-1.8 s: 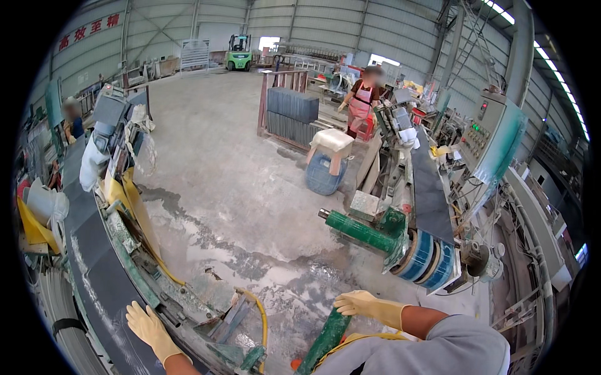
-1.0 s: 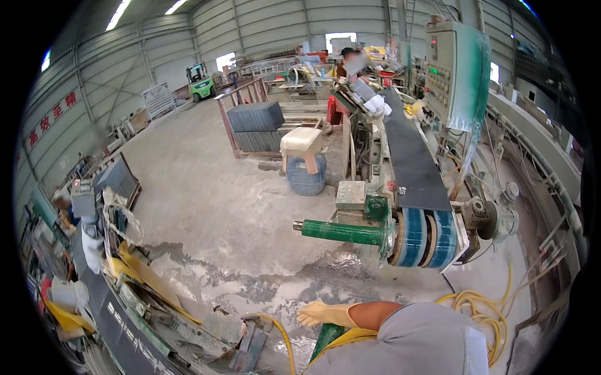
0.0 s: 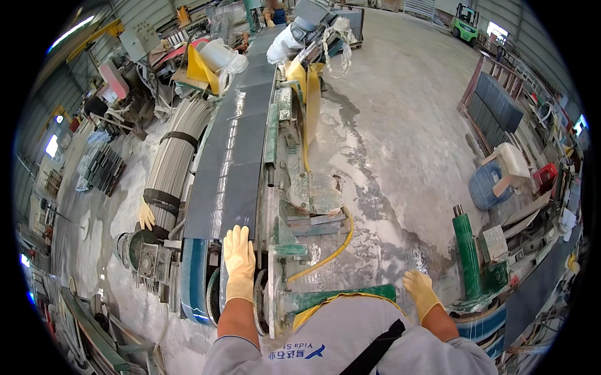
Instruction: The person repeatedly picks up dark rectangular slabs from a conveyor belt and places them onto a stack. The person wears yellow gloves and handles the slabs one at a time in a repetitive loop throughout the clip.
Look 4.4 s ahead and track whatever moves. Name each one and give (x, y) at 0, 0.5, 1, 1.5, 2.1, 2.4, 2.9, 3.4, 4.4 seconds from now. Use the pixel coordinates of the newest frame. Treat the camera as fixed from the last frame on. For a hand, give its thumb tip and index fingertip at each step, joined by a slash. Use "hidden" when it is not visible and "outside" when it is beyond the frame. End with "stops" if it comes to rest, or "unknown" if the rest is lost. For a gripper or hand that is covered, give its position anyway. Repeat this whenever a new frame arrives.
left hand: (249, 242)/(245, 229) (248, 245)/(245, 231) (248, 248)/(244, 235) (249, 228)/(244, 216) (254, 201)/(248, 190) (256, 186)/(248, 176) (253, 224)/(246, 212) (252, 249)/(245, 236) (216, 285)/(212, 271)
right hand: (418, 271)/(415, 275) (408, 274)/(404, 277) (407, 278)/(402, 279) (413, 277)/(407, 279) (418, 290)/(413, 291) (419, 291)/(415, 291) (410, 282)/(405, 283) (414, 282)/(408, 283) (409, 282)/(404, 283)

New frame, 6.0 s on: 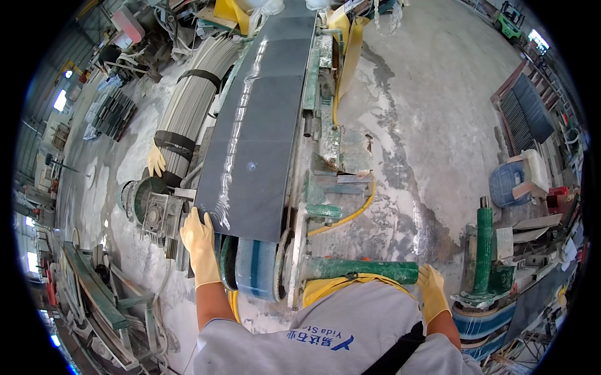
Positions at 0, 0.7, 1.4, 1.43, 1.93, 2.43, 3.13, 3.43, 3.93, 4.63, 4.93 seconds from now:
dark gray stone slab: (244, 187) (244, 187) (244, 187) (244, 187) (241, 203) (231, 194) (343, 258) (472, 315) (499, 348) (511, 333) (512, 329)
left hand: (205, 216)/(194, 209) (205, 215)/(194, 209) (193, 247)/(186, 244) (194, 250)/(190, 247) (222, 244)/(230, 241) (205, 225)/(211, 219) (262, 279)/(272, 248) (410, 306)/(421, 285) (490, 320)/(491, 311) (505, 311)/(505, 304) (506, 307)/(506, 300)
right hand: (429, 266)/(424, 265) (429, 265)/(424, 264) (428, 262)/(422, 262) (429, 262)/(422, 262) (427, 264)/(422, 264) (439, 273)/(433, 272) (402, 262)/(391, 249) (453, 313)/(445, 297) (468, 354)/(469, 348) (485, 344)/(484, 340) (488, 341)/(488, 337)

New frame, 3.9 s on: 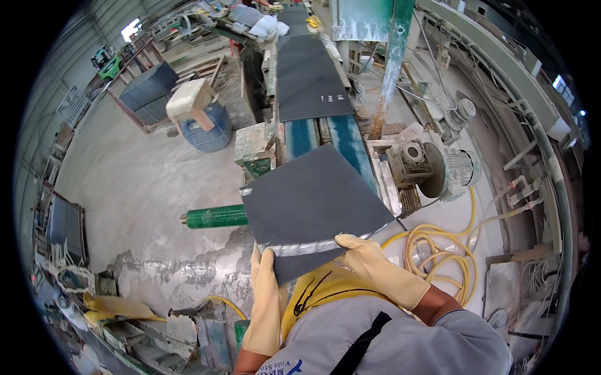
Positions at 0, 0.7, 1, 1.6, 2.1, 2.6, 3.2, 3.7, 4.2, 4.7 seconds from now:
dark gray stone slab: (315, 211) (322, 144) (319, 139) (305, 140) stops
left hand: (268, 250)/(265, 237) (289, 171)/(287, 164) (288, 165)/(285, 159) (246, 182)/(245, 176) (239, 302)/(234, 296) (221, 343)/(215, 339) outside outside outside outside
right hand: (338, 244)/(332, 238) (343, 182)/(341, 179) (341, 174)/(338, 173) (344, 158)/(336, 175) (309, 225)/(302, 237) (312, 247)/(305, 255) (272, 275)/(274, 280) (246, 288)/(247, 294) (253, 291)/(251, 297) (240, 281)/(243, 290)

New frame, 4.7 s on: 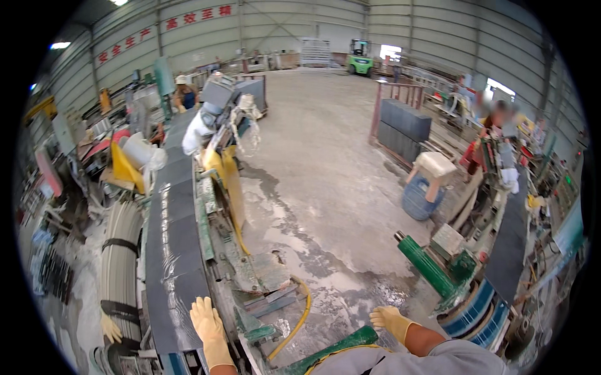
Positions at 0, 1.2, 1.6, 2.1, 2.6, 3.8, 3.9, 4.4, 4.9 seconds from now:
left hand: (216, 310)/(209, 299) (220, 338)/(211, 329) (217, 332)/(212, 323) (209, 326)/(197, 316) (215, 330)/(204, 321) (210, 349)/(197, 342) (210, 350)/(197, 343) (211, 353)/(198, 345) (213, 356)/(200, 348)
right hand: (382, 305)/(374, 312) (370, 304)/(360, 311) (380, 303)/(371, 310) (370, 305)/(362, 312) (382, 304)/(374, 311) (368, 305)/(362, 308) (363, 305)/(358, 307) (359, 312)/(350, 320) (359, 313)/(351, 320)

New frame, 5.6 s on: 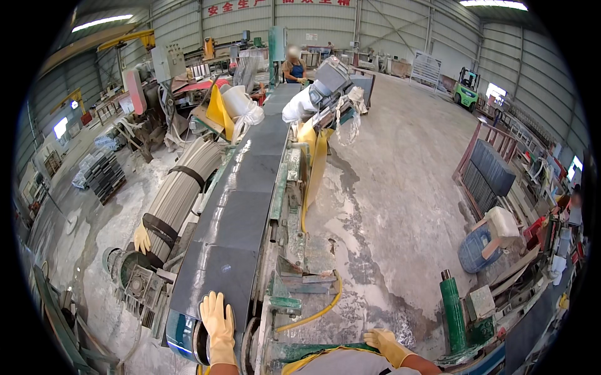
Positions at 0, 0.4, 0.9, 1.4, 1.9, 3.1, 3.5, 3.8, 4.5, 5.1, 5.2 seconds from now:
dark gray stone slab: (213, 282) (213, 282) (213, 282) (213, 282) (216, 291) (206, 288) (226, 318) (411, 364) hidden (520, 363) (520, 360)
left hand: (228, 308)/(220, 296) (228, 310)/(220, 299) (227, 314)/(218, 302) (226, 317)/(218, 304) (207, 331)/(191, 327) (187, 311)/(188, 301) (181, 332)/(185, 314) (289, 355)/(297, 332) (469, 372)/(468, 366) (497, 352)/(496, 349) (497, 350)/(496, 347)
right hand: (377, 329)/(366, 332) (377, 329)/(366, 331) (376, 329)/(367, 332) (376, 329)/(366, 332) (374, 330)/(368, 331) (378, 327)/(371, 327) (364, 332)/(356, 330) (388, 344)/(367, 336) outside outside outside

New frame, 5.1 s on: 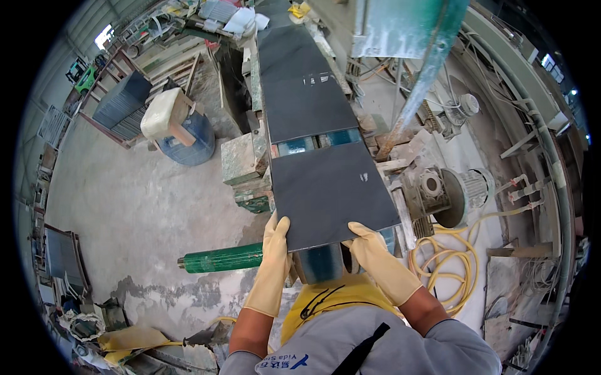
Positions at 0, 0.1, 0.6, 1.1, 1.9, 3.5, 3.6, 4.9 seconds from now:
dark gray stone slab: (331, 194) (327, 187) (322, 170) (320, 176) stops
dark gray stone slab: outside outside outside outside outside outside outside (294, 321)
left hand: (289, 219)/(288, 204) (287, 214)/(286, 200) (288, 198)/(287, 184) (251, 227)/(247, 216) outside outside outside outside/(264, 359)
right hand: (352, 224)/(348, 218) (350, 220)/(346, 213) (348, 205)/(345, 198) (353, 203)/(347, 225) (304, 317)/(305, 328) (236, 371)/(246, 373) (236, 372)/(245, 374) (344, 348)/(335, 334)

